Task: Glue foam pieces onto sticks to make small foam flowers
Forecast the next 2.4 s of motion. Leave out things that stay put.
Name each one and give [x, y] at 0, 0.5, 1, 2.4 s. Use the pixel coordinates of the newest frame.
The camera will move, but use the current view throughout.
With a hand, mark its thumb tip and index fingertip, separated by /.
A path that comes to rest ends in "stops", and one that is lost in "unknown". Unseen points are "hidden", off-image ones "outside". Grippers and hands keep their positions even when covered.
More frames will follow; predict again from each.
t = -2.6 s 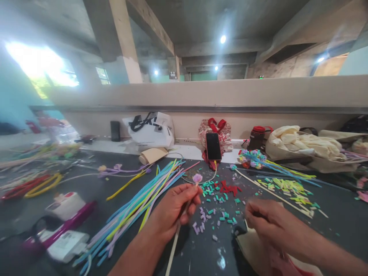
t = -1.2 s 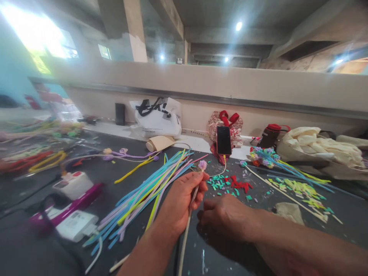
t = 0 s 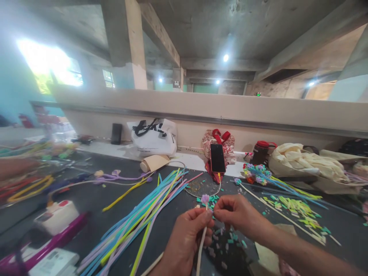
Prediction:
stick with purple foam flower: [204, 232] [202, 230] [205, 231] [215, 247]
pink hot glue gun: [286, 269] [286, 269] hidden outside
left hand: [214, 211]/[212, 218] [211, 211]/[210, 218] [211, 213]/[210, 219] [229, 230]/[222, 240]
right hand: [215, 216]/[217, 222] [222, 220]/[220, 220] [214, 215]/[214, 220] outside

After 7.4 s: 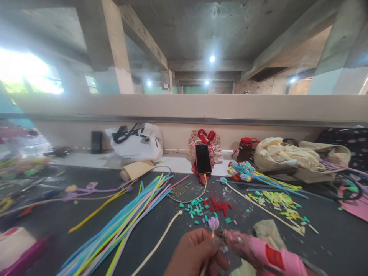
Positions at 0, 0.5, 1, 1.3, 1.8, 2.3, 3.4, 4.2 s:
stick with purple foam flower: [209, 251] [203, 245] [220, 261] [220, 258] [223, 266] [226, 273] [226, 273] [218, 244]
left hand: [220, 236]/[217, 251] [210, 230]/[215, 257] [231, 252]/outside [228, 253]/outside [232, 258]/outside [230, 273]/outside [232, 270]/outside [222, 240]/[223, 257]

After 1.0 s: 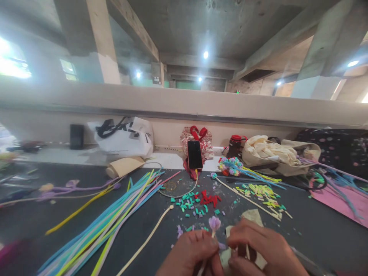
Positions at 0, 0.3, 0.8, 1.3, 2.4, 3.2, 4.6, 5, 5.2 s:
stick with purple foam flower: [209, 248] [209, 245] [212, 252] [214, 258] [214, 258] [207, 233] hidden hidden [204, 228]
left hand: [219, 239]/[216, 271] [217, 240]/[216, 269] [220, 244]/[219, 262] [218, 258]/[220, 271] [219, 255]/[219, 269] [211, 229]/[212, 244] unknown
right hand: [232, 258]/[227, 255] [227, 247]/[223, 252] [232, 229]/[233, 238] [227, 233]/[227, 244] [222, 235]/[221, 245] [236, 207]/[227, 207] [228, 229]/[217, 218] [218, 228]/[217, 231] [212, 224]/[212, 228]

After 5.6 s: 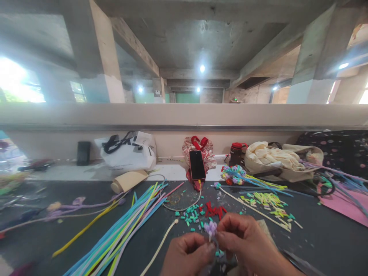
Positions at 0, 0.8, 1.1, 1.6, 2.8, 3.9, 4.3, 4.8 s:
stick with purple foam flower: [210, 242] [156, 249] [163, 255] [163, 261] [167, 260] [173, 259] stops
left hand: [213, 246]/[207, 258] [171, 213]/[175, 219] [173, 218]/[177, 220] [178, 224]/[182, 229] [182, 227]/[185, 235] [185, 229]/[189, 238] stops
right hand: [216, 239]/[219, 243] [225, 237]/[232, 249] [224, 244]/[222, 254] [208, 256]/[218, 265] [211, 234]/[208, 241] [204, 239]/[201, 245] [205, 239]/[200, 242] [207, 227]/[200, 230]

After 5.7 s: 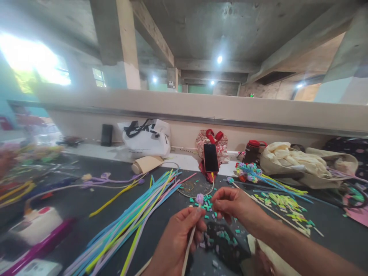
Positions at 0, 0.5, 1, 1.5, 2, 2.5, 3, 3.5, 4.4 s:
stick with purple foam flower: [193, 232] [194, 227] [193, 226] [195, 228] [195, 226] [195, 224] [197, 230] [199, 233] [203, 234]
left hand: [202, 209]/[205, 216] [200, 207]/[202, 211] [199, 208]/[201, 215] [201, 210]/[203, 218] [198, 209]/[204, 214] [200, 209]/[203, 218] [204, 213]/[206, 231] [208, 211]/[211, 229] [215, 219]/[213, 232]
right hand: [214, 206]/[213, 206] [203, 208]/[206, 209] [203, 211]/[201, 215] [205, 211]/[208, 214] [219, 211]/[223, 217] [214, 215]/[217, 220] [225, 246]/[213, 240] [223, 238]/[218, 238] [229, 232]/[232, 240]

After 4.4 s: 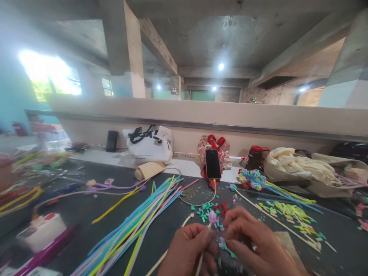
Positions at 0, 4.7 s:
stick with purple foam flower: [205, 245] [233, 259]
left hand: [217, 230]/[215, 244] [240, 249]/outside
right hand: [231, 244]/[234, 253] outside

